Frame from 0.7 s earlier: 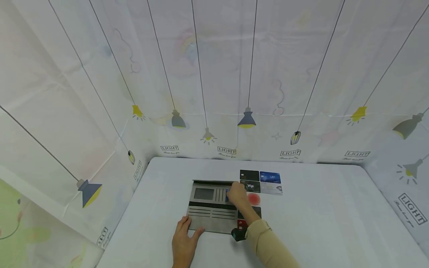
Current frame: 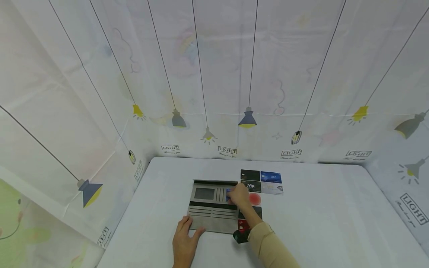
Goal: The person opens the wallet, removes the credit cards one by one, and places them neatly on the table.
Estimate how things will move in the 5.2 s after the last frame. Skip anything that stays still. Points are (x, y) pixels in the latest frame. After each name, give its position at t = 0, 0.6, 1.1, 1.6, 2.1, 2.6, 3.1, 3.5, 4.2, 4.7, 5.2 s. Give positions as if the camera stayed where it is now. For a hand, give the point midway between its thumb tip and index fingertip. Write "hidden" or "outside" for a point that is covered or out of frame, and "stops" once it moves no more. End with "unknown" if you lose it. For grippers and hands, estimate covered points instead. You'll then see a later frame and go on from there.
right hand: (234, 194) (234, 191) (233, 192) (234, 191) (233, 193) (233, 192) (237, 192) (239, 192) (238, 194) (244, 194) (248, 193)

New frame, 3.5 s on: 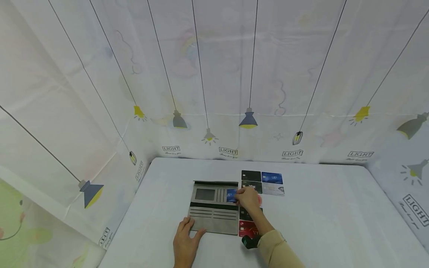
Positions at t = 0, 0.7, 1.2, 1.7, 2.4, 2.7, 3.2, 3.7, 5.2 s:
blue VIP card: (231, 196) (232, 195) (235, 196) (237, 196) (244, 196) (251, 194) (264, 194) (275, 199) (276, 203)
right hand: (240, 193) (239, 195) (245, 195) (249, 194) (259, 193) (267, 193) (281, 194) (291, 199) (291, 202)

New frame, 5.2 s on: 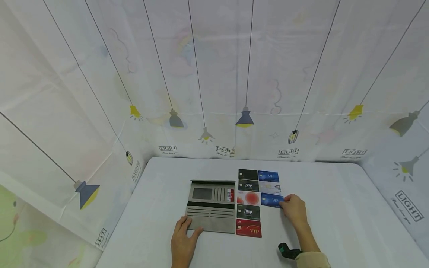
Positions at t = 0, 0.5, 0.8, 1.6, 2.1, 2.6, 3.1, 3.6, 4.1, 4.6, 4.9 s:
right hand: (287, 200) (282, 196) (273, 192) (255, 189) (247, 189) (241, 191) (237, 192) (236, 190) stops

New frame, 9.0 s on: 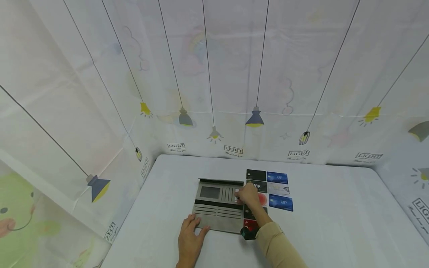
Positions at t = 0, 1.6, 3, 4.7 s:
white patterned card: (237, 195) hidden (264, 195) (281, 217)

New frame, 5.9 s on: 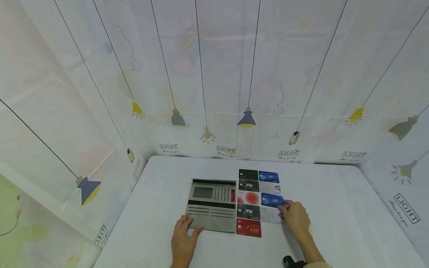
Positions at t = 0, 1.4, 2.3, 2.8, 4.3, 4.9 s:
right hand: (287, 203) (251, 188) (240, 195) (240, 196) (238, 191) (241, 190)

